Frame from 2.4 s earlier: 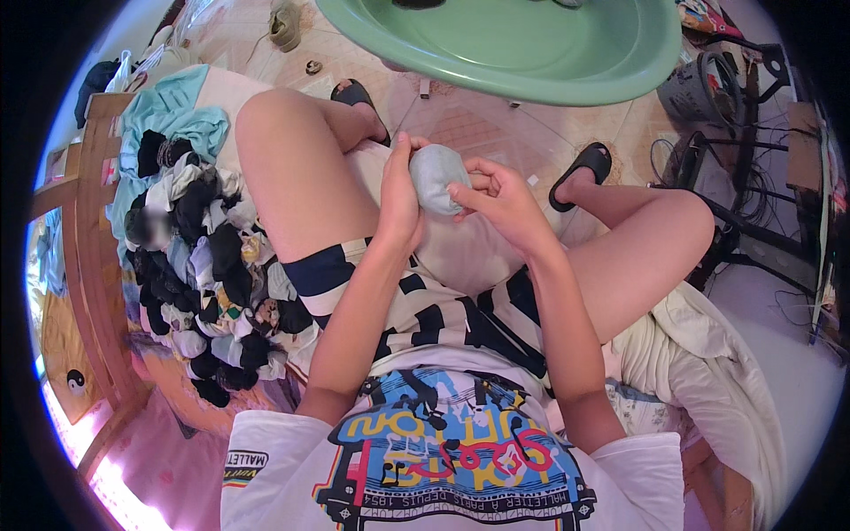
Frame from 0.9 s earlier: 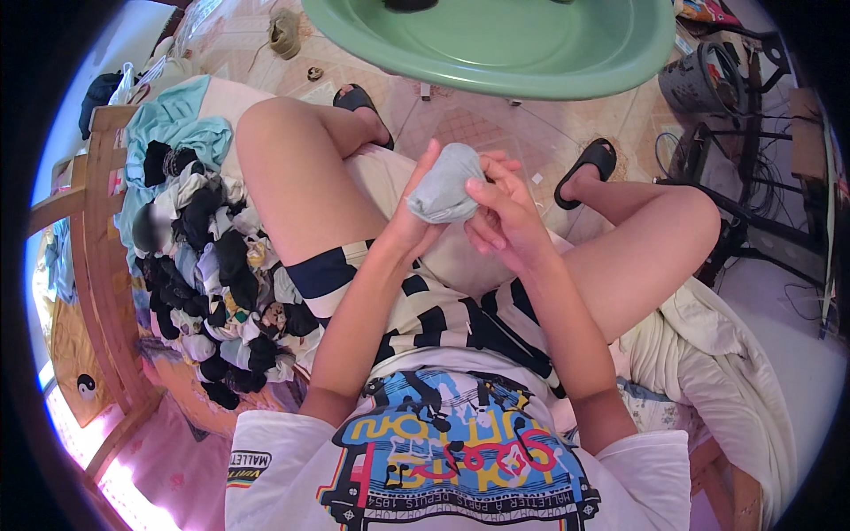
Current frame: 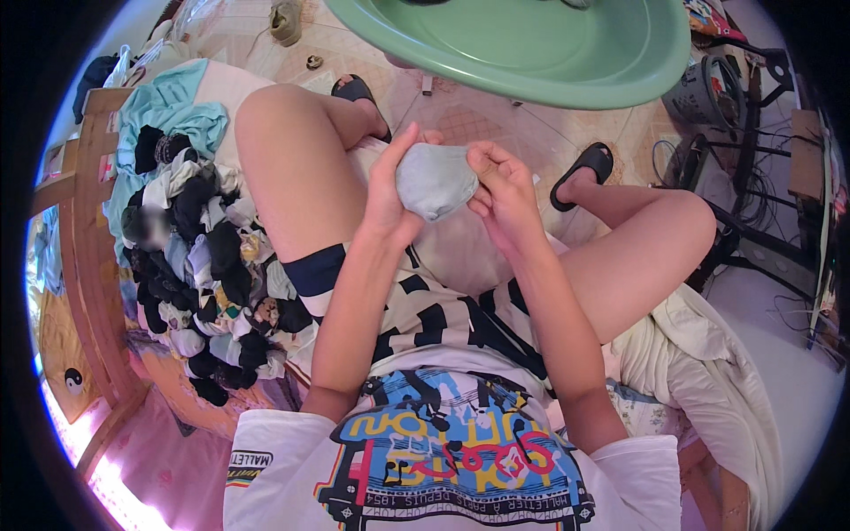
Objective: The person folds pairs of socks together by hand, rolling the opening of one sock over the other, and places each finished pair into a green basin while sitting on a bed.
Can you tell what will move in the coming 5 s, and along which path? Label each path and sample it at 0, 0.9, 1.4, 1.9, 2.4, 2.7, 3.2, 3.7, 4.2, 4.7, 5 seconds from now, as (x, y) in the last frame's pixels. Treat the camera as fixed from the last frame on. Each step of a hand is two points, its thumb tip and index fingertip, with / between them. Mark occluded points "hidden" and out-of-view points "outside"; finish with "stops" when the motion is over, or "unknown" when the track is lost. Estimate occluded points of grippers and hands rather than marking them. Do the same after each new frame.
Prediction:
light blue pair of socks: (434, 181) (428, 184) (480, 158) (463, 161) (453, 154) (466, 161) (474, 153) (466, 142) (493, 158) (475, 161) (454, 167)
left hand: (409, 125)/(440, 143) (399, 135)/(436, 155) (476, 164)/(462, 148) (437, 144)/(446, 146) (428, 138)/(439, 134) (451, 148)/(453, 151) (454, 157)/(455, 146) (406, 134)/(412, 136) (459, 157)/(476, 151) (440, 145)/(449, 148) (416, 137)/(440, 139)
right hand: (476, 150)/(467, 154) (447, 205)/(449, 178) (498, 154)/(496, 178) (486, 159)/(479, 182) (490, 154)/(486, 161) (477, 166)/(482, 165) (486, 166)/(487, 164) (525, 152)/(514, 146) (551, 146)/(534, 142) (508, 162)/(492, 149) (484, 168)/(468, 162)

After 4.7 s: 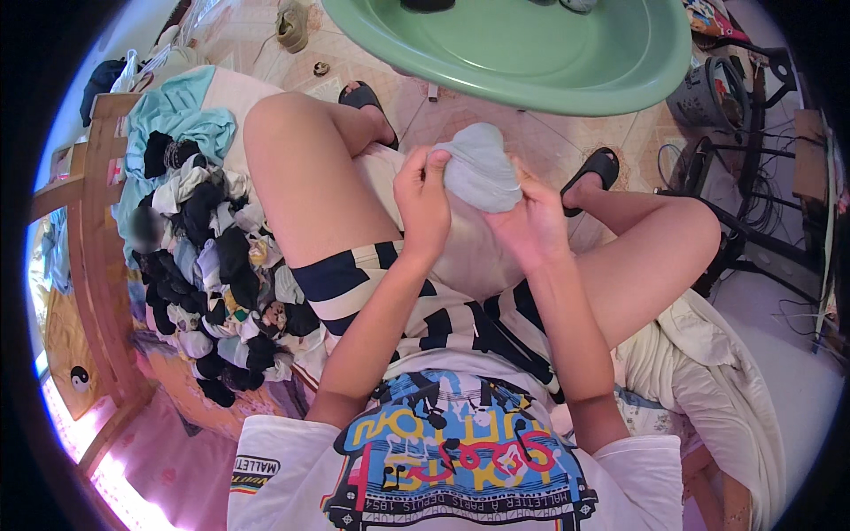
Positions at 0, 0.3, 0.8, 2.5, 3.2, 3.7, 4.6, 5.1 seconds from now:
light blue pair of socks: (479, 167) (459, 173) (478, 177) (457, 191) (455, 180) (444, 184) (498, 152) (506, 171)
left hand: (445, 151)/(454, 154) (421, 144)/(446, 146) (425, 142)/(459, 149) (440, 148)/(446, 155) (431, 140)/(441, 150) (417, 140)/(437, 154) (460, 164)/(460, 139) (466, 177)/(471, 168)
right hand: (512, 169)/(496, 155) (488, 174)/(473, 169) (522, 152)/(507, 152) (489, 177)/(490, 170) (483, 171)/(473, 175) (472, 187)/(468, 185) (493, 175)/(527, 130) (489, 177)/(517, 155)

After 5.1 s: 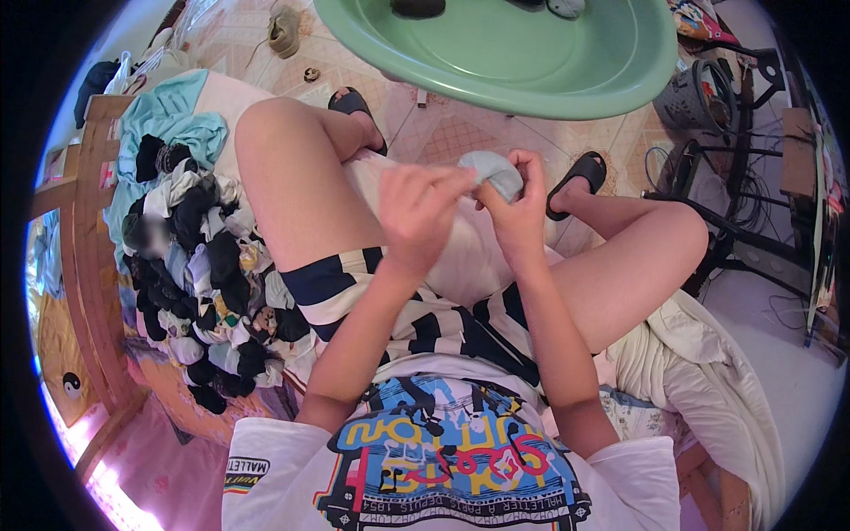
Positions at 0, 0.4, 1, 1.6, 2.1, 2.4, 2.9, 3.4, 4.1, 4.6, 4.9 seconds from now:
light blue pair of socks: (491, 175) (503, 170) (484, 174) (493, 171) (467, 171) (457, 170) (455, 167) (455, 172) (446, 163) (459, 171) (489, 179)
left hand: (452, 182)/(457, 172) (482, 191)/(481, 181) (471, 182)/(469, 179) (475, 187)/(484, 166) (471, 185)/(459, 152) (450, 173)/(439, 149) (453, 173)/(451, 140) (457, 176)/(453, 144) (449, 170)/(444, 138) (451, 180)/(458, 147) (477, 187)/(489, 159)
right hand: (475, 182)/(503, 160) (492, 168)/(513, 153) (483, 169)/(485, 155) (498, 168)/(486, 160) (484, 184)/(483, 157) (481, 184)/(474, 159) (487, 175)/(480, 158) (490, 182)/(492, 173) (477, 187)/(481, 154) (469, 189)/(466, 164) (488, 187)/(493, 166)

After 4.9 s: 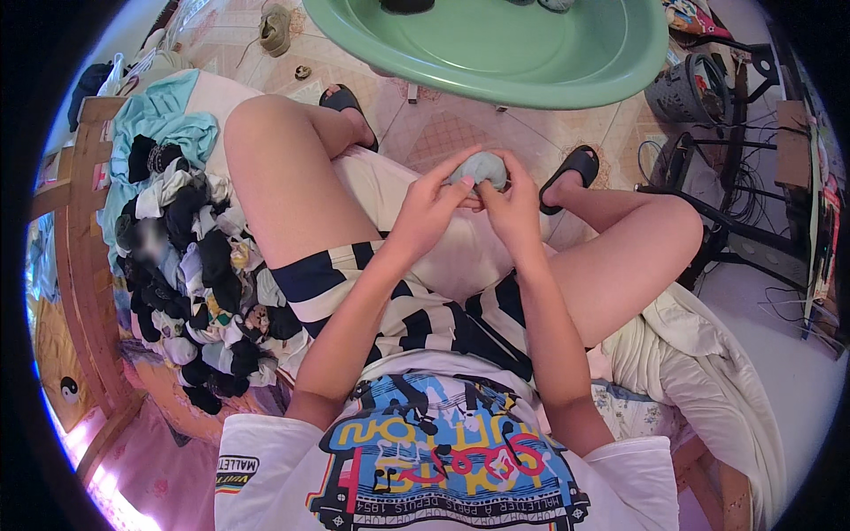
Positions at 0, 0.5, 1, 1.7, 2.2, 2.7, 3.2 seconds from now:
light blue pair of socks: (479, 173) (456, 172) (472, 168) (462, 173) (466, 171) (466, 171) (468, 179)
left hand: (467, 180)/(479, 152) (453, 174)/(455, 151) (455, 173)/(451, 149) (458, 179)/(458, 160) (454, 185)/(452, 150) (467, 201)/(459, 162) (453, 196)/(449, 173)
right hand: (479, 180)/(484, 160) (460, 183)/(463, 169) (464, 177)/(467, 167) (466, 188)/(469, 168) (469, 173)/(469, 170) (474, 184)/(477, 159) (480, 197)/(479, 158)

